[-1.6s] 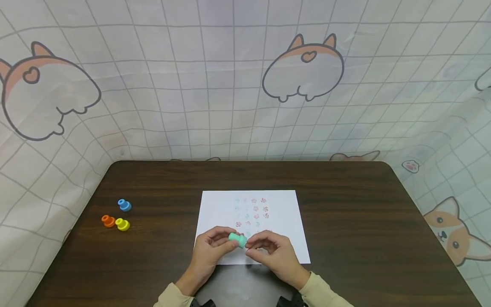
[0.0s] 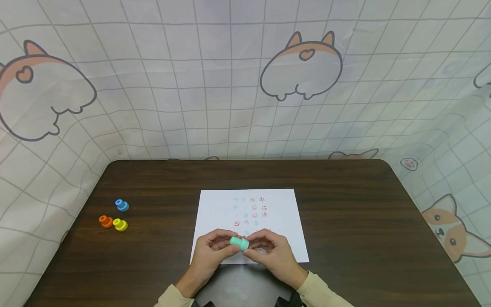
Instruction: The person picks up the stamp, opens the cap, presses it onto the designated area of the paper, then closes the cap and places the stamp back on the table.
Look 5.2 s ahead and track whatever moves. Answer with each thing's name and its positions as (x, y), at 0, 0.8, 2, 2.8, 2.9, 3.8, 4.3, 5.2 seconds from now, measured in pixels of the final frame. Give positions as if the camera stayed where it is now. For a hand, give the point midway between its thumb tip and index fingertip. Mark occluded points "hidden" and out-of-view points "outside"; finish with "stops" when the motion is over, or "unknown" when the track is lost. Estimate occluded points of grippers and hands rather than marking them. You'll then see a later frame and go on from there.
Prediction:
mint green stamp cap: (245, 245) (247, 244) (247, 244) (249, 242) (249, 242) (249, 241) (248, 243) (253, 236)
right hand: (245, 243) (247, 242) (247, 242) (247, 240) (248, 240) (248, 240) (247, 242) (253, 235)

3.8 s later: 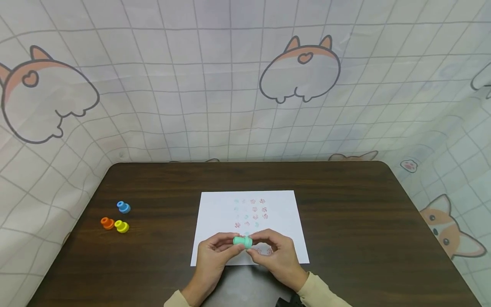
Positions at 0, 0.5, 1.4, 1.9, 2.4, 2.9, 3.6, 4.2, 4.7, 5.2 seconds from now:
mint green stamp: (241, 240) (240, 241) (240, 234) (233, 221) (227, 218) (231, 229) (242, 243) stops
mint green stamp cap: (249, 242) (248, 244) (253, 237) (266, 212) (280, 195) (286, 195) (291, 199) stops
left hand: (241, 237) (240, 237) (240, 231) (233, 218) (228, 215) (233, 225) (245, 240) (246, 243) stops
right hand: (248, 241) (247, 243) (253, 236) (265, 213) (278, 195) (284, 194) (289, 199) stops

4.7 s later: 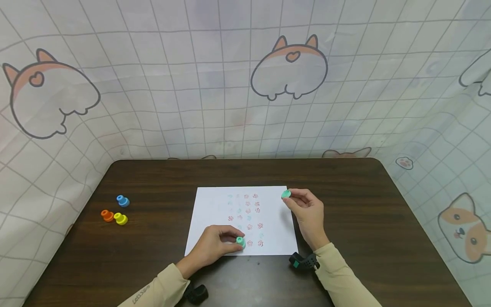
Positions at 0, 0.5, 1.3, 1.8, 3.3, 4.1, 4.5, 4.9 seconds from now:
mint green stamp: (241, 241) (241, 242) (242, 242) (242, 242) (240, 226) (237, 220) stops
mint green stamp cap: (286, 194) (286, 194) (285, 194) (286, 193) (282, 195) (270, 204) (261, 211) (253, 219)
left hand: (244, 240) (244, 240) (244, 241) (244, 240) (242, 224) (238, 218) stops
right hand: (283, 194) (283, 193) (283, 194) (283, 193) (279, 195) (268, 204) (260, 211) (252, 218)

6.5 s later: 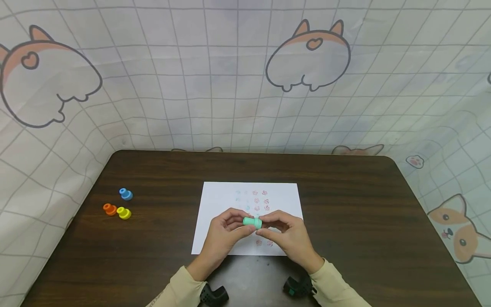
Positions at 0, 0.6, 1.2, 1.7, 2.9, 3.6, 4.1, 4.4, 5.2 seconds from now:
mint green stamp: (251, 222) (244, 219) (208, 209) (185, 210) (154, 218) (148, 216) (147, 214) (144, 213) (136, 213)
mint green stamp cap: (259, 223) (252, 222) (216, 210) (192, 212) (158, 222) (152, 219) (150, 217) (147, 217) (139, 216)
left hand: (251, 219) (245, 217) (211, 208) (189, 208) (161, 214) (154, 212) (153, 210) (150, 210) (143, 209)
right hand: (258, 223) (263, 218) (280, 203) (282, 204) (280, 213) (282, 214) unknown

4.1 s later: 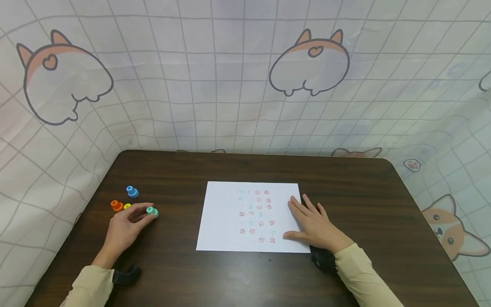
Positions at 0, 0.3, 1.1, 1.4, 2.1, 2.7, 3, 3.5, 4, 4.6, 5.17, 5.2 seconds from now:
mint green stamp: (152, 211) (149, 211) (142, 211) stops
mint green stamp cap: (155, 215) (152, 214) (145, 213) stops
blue stamp: (132, 192) (132, 192) (132, 192) (132, 192) (132, 192) (132, 192) (132, 192) (132, 192) (133, 191) (135, 191) (140, 184) (141, 184)
left hand: (158, 208) (156, 207) (148, 207) (147, 206) (146, 206) (134, 188) (131, 185) (133, 188) (137, 188) (140, 189) (146, 181) (146, 180)

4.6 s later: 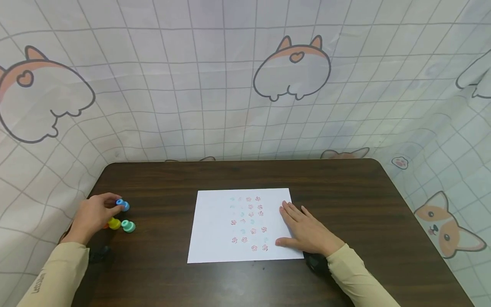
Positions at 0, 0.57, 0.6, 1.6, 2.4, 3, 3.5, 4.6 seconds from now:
blue stamp: (123, 205) (128, 197) (128, 198) (166, 192) (194, 200) (206, 202) (214, 206) (225, 214)
left hand: (128, 202) (133, 194) (134, 193) (169, 188) (194, 197) (205, 199) (213, 202) (223, 211)

